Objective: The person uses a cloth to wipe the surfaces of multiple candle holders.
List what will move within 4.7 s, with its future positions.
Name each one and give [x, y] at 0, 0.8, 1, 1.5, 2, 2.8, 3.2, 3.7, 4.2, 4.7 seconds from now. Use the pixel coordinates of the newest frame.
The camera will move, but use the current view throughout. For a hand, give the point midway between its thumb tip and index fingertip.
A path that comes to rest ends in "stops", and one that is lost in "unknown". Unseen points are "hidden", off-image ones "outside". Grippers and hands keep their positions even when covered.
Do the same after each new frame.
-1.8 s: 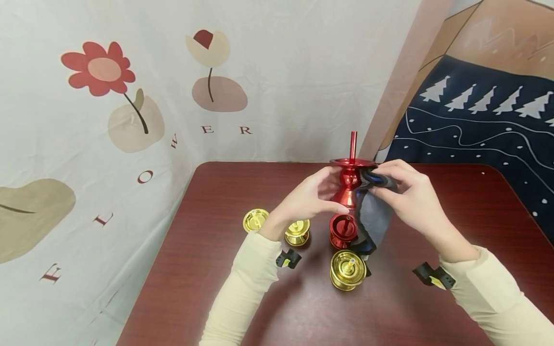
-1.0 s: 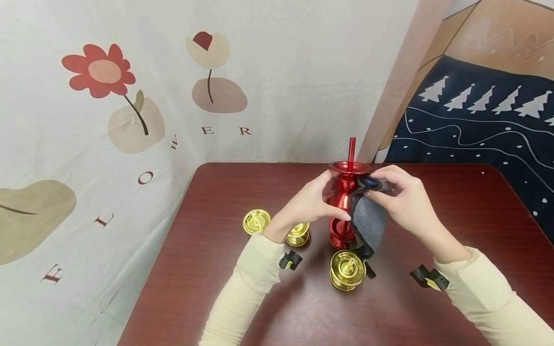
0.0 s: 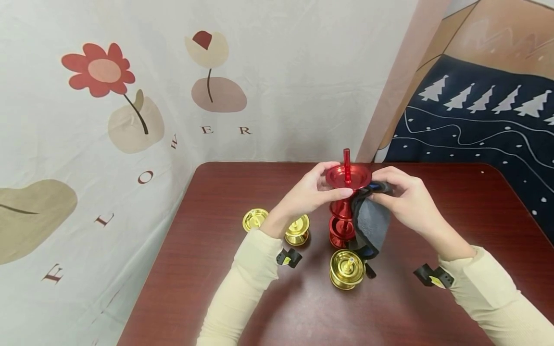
red candle holder: hidden [331, 182] [335, 182] [339, 190] [338, 196] [337, 197] [336, 193] stops
gray and blue cloth: [371, 221] [393, 219] [395, 224] [392, 233] [389, 237] stops
left hand: [339, 179] [326, 178] [329, 179] [334, 188] [333, 196] [329, 195] [327, 189] [316, 183] [291, 202] [286, 221]
right hand: [361, 189] [398, 188] [399, 195] [397, 208] [393, 218] stops

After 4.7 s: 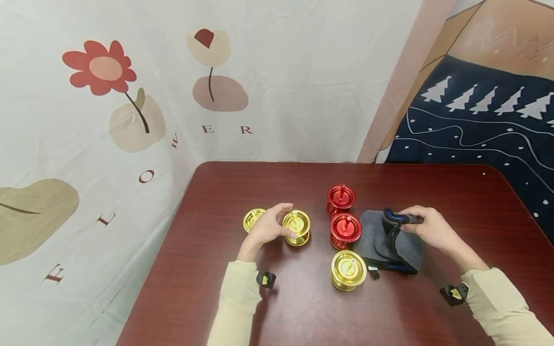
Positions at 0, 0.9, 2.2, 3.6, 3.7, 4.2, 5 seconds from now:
gold candle holder: [296, 228] [297, 226] [340, 206] [341, 208] [341, 208] [345, 207] [341, 209]
gray and blue cloth: [390, 239] [391, 238] [375, 227] [372, 226] [376, 224] [380, 226] [374, 231]
left hand: [288, 221] [290, 222] [340, 207] stops
right hand: [393, 223] [395, 219] [355, 202] [354, 202] [358, 199] [363, 197] [350, 207]

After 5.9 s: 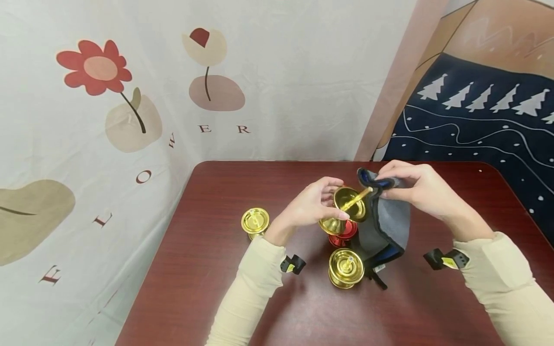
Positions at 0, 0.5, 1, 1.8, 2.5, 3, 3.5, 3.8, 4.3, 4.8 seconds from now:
gold candle holder: [345, 208] [341, 195] [342, 209] [340, 201] [343, 200] [345, 205] [342, 199] [340, 199] [342, 210] [337, 202]
gray and blue cloth: [383, 221] [375, 223] [376, 237] [369, 233] [373, 224] [375, 223] [370, 228] [367, 235] [374, 231] [378, 221]
left hand: [338, 199] [337, 191] [341, 205] [339, 199] [339, 195] [342, 198] [339, 195] [337, 196] [337, 204] [327, 191]
right hand: [370, 189] [362, 196] [358, 217] [353, 207] [359, 197] [359, 194] [354, 202] [348, 211] [357, 207] [366, 195]

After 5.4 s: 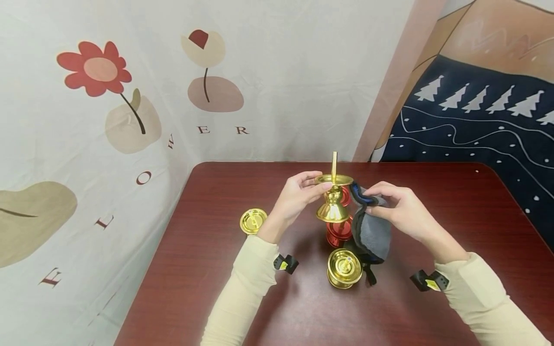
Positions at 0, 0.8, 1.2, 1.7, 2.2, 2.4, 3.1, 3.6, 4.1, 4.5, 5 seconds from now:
gold candle holder: [333, 195] [342, 189] [342, 188] [346, 184] stops
gray and blue cloth: [371, 228] [365, 220] [365, 219] [368, 216] stops
left hand: [321, 180] [323, 178] [328, 181] [332, 191] stops
right hand: [357, 203] [351, 191] [353, 189] [356, 186] [357, 183] [358, 183] [362, 185] [359, 186] stops

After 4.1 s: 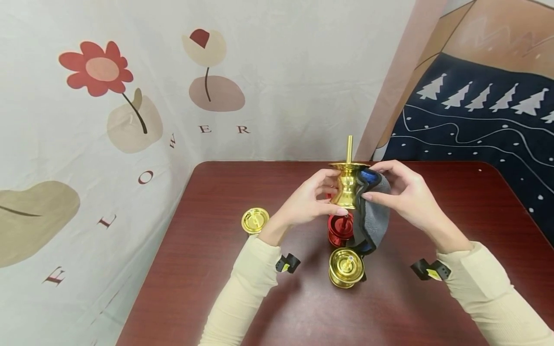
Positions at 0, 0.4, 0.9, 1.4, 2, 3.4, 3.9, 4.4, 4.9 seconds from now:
gold candle holder: [348, 182] [348, 182] [348, 183] [346, 183] [347, 183] [343, 185] [343, 185] [343, 187] [339, 189]
right hand: [360, 185] [357, 185] [357, 186] [356, 186] [357, 185] [354, 186] [352, 187] [354, 186] [349, 191]

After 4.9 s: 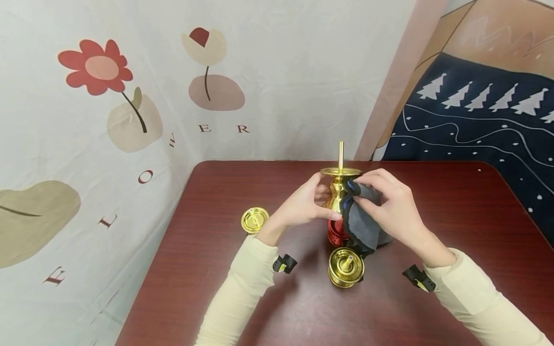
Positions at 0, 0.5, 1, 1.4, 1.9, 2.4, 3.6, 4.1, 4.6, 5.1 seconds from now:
gold candle holder: [339, 188] [341, 191] [339, 195] [318, 198] [311, 215] [307, 226] stops
gray and blue cloth: [364, 219] [366, 220] [367, 223] [385, 214] [395, 219] [395, 226] stops
left hand: [331, 194] [329, 187] [327, 184] [310, 191] [304, 210] [300, 222] [276, 206] [244, 207] [246, 221] [248, 220]
right hand: [350, 191] [355, 193] [355, 199] [385, 188] [405, 189] [404, 199] [404, 202] stops

